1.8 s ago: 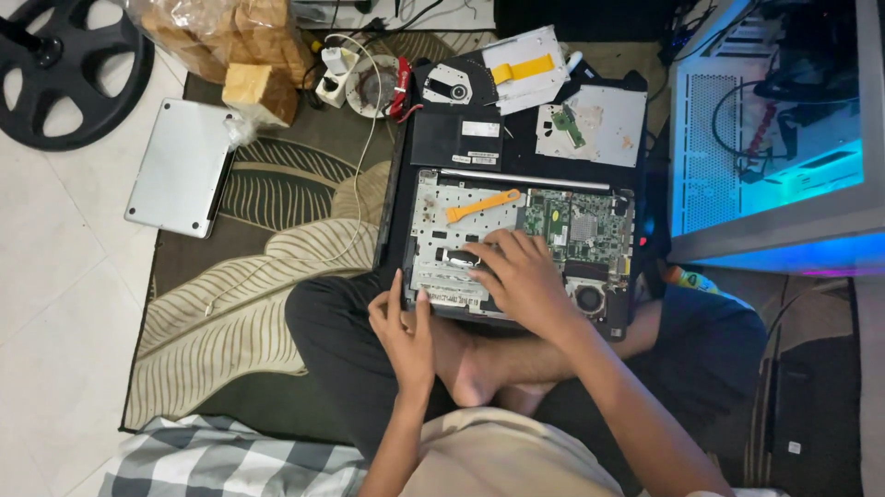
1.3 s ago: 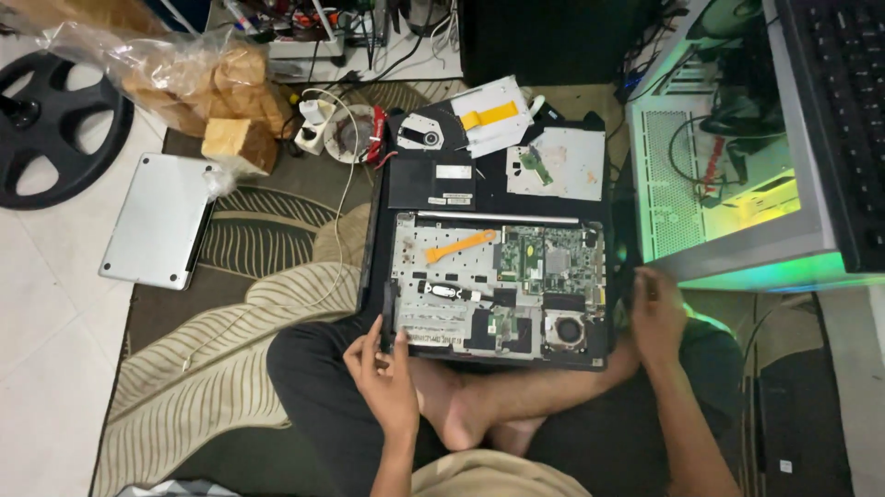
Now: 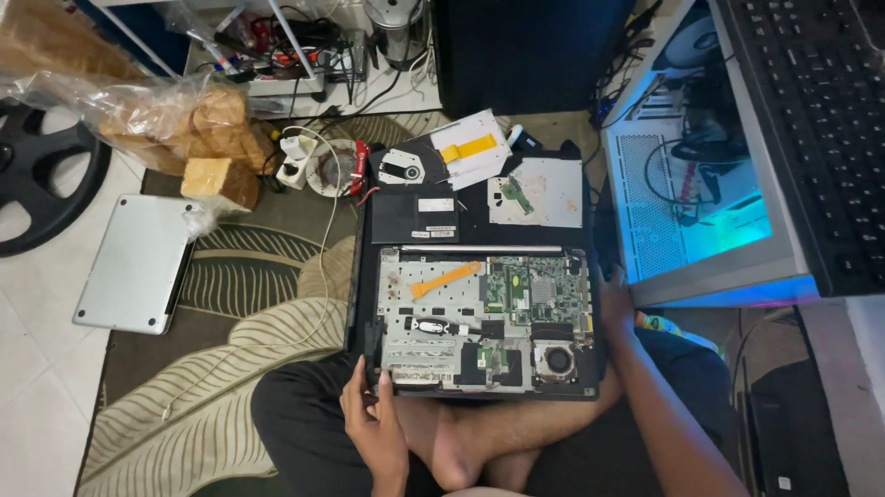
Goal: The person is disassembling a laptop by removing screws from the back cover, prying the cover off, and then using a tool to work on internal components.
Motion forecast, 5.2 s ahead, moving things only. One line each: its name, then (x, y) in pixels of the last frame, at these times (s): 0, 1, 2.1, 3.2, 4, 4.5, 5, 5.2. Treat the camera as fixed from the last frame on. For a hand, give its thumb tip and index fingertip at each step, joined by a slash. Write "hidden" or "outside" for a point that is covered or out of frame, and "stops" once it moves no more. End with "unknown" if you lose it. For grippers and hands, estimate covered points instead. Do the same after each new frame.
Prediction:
right hand: (589, 280)/(600, 260) (609, 291)/(602, 262) (596, 277)/(608, 262) (609, 303)/(596, 259) (601, 292)/(591, 263) (613, 303)/(596, 261) (591, 275)/(602, 263) (588, 275)/(597, 261)

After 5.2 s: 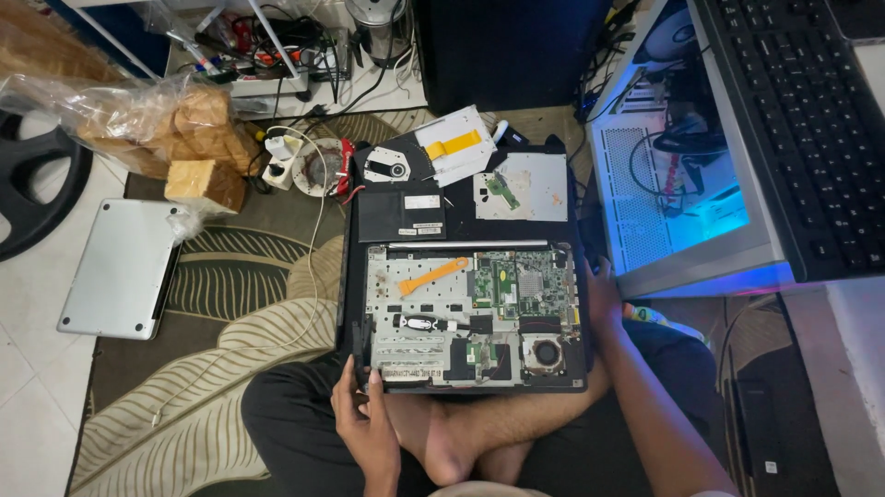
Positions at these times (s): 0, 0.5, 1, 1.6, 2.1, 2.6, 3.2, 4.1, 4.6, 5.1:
orange cleaning brush: (434, 275) (434, 275) (434, 275) (434, 275) (434, 275) (434, 275) (429, 292) (530, 399) (510, 406) (582, 373)
black L-shaped laptop speaker with wire: (362, 355) (361, 355) (361, 354) (360, 355) (353, 353) (362, 384) (385, 381) (474, 391) (475, 377) (446, 370)
left hand: (372, 378)/(349, 358) (373, 377)/(349, 357) (372, 377)/(348, 357) (371, 377)/(348, 358) (364, 378)/(341, 359) (361, 393)/(349, 366) (395, 401)/(398, 383) (475, 410)/(483, 381) (474, 407)/(478, 373) (447, 389)/(462, 365)
right hand: (578, 269)/(587, 255) (596, 284)/(582, 255) (594, 287)/(582, 254) (584, 285)/(580, 255) (593, 275)/(603, 255) (604, 310)/(604, 300) (442, 293)/(436, 285) (521, 400)/(516, 393) (514, 398)/(504, 394) (568, 366)/(565, 361)

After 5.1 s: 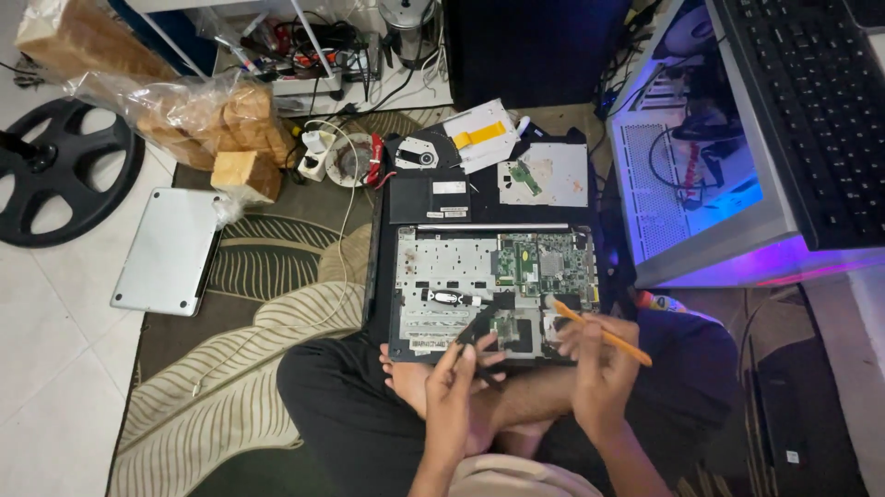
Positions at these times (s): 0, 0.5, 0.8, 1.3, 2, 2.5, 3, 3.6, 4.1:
orange cleaning brush: (602, 333) (538, 360) (531, 378) (536, 349) (528, 334) (527, 354) (553, 308) (564, 315) (532, 365)
black L-shaped laptop speaker with wire: (472, 333) (486, 325) (475, 325) (488, 335) (466, 341) (458, 294) (501, 318) (510, 339) (469, 325)
left hand: (473, 348)/(486, 330) (479, 339)/(491, 318) (466, 333)/(469, 312) (482, 347)/(485, 318) (472, 327)/(508, 342) (444, 286)/(474, 263) (529, 324)/(541, 318) (533, 341)/(529, 371) (467, 313)/(509, 298)
right hand: (588, 327)/(585, 323) (531, 361)/(523, 366) (526, 373)/(519, 381) (533, 348)/(522, 342) (520, 332)/(512, 330) (512, 357)/(510, 370) (535, 308)/(527, 313) (553, 312)/(544, 324) (524, 360)/(518, 370)

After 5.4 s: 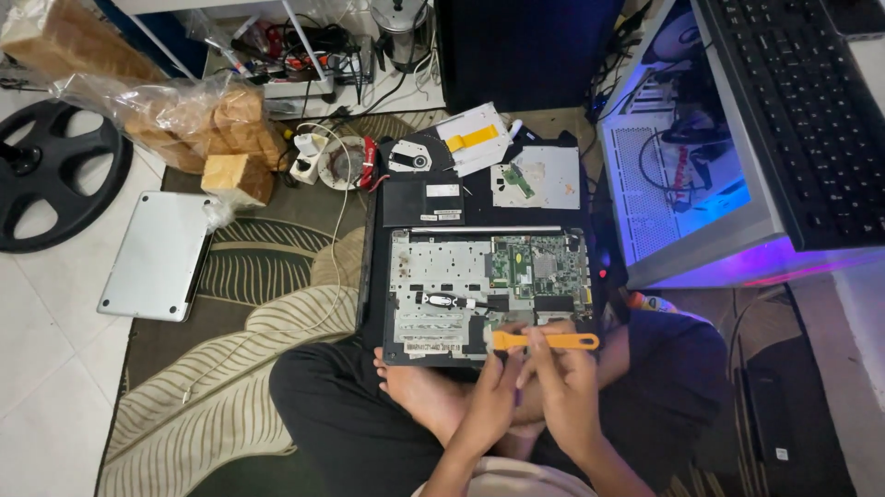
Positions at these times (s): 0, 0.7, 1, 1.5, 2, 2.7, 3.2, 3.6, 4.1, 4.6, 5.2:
orange cleaning brush: (543, 340) (531, 354) (537, 352) (508, 373) (515, 377) (521, 370) (539, 293) (539, 286) (530, 286) stops
black L-shaped laptop speaker with wire: (506, 358) (486, 359) (485, 355) (473, 334) (462, 334) (421, 340) (397, 362) (339, 367) (385, 350) (431, 339) (441, 352)
left hand: (517, 353)/(527, 338) (494, 354)/(507, 336) (496, 353)/(502, 326) (461, 342)/(480, 317) (450, 329)/(470, 310) (406, 335)/(432, 328) (381, 365)/(405, 378) (319, 376)/(348, 363) (392, 355)/(394, 351) (435, 358)/(434, 348) (446, 353)/(436, 364)
right hand: (535, 337)/(524, 357) (528, 350)/(519, 346) (531, 350)/(524, 343) (502, 373)/(493, 375) (504, 374)/(497, 384) (514, 367)/(508, 376) (529, 300)/(543, 260) (532, 288)/(547, 247) (479, 414)/(465, 398) (546, 387)/(540, 386) (471, 416)/(468, 412)

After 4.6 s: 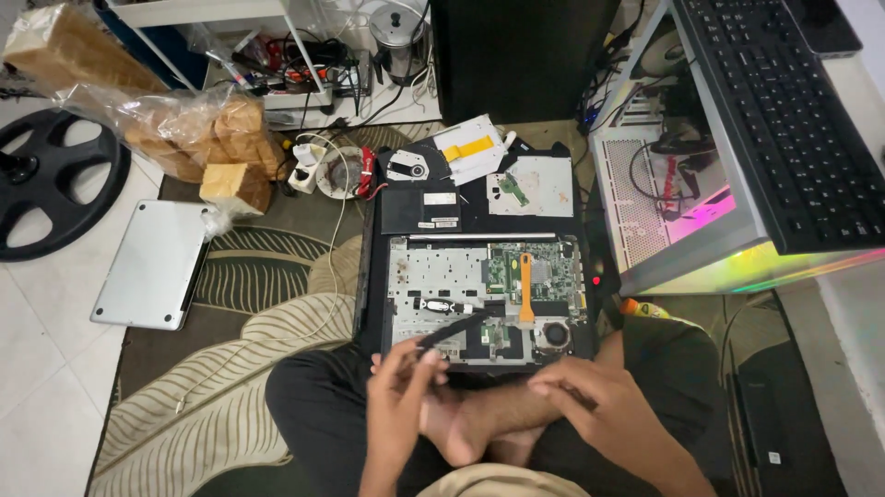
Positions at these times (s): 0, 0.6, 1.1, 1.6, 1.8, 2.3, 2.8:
black L-shaped laptop speaker with wire: (429, 341) (439, 354) (460, 361) (457, 358) (434, 353) (457, 362) (463, 364)
left hand: (432, 359)/(432, 350) (443, 355)/(434, 366) (463, 365)/(443, 379) (465, 376)/(452, 377) (440, 356)/(418, 373) (462, 367)/(445, 380) (474, 381)/(459, 391)
right hand: (542, 387)/(536, 387) (469, 417)/(466, 413) (504, 389)/(502, 393) (517, 367)/(520, 365) (470, 418)/(470, 423) (489, 393)/(492, 399) (525, 356)/(520, 355)

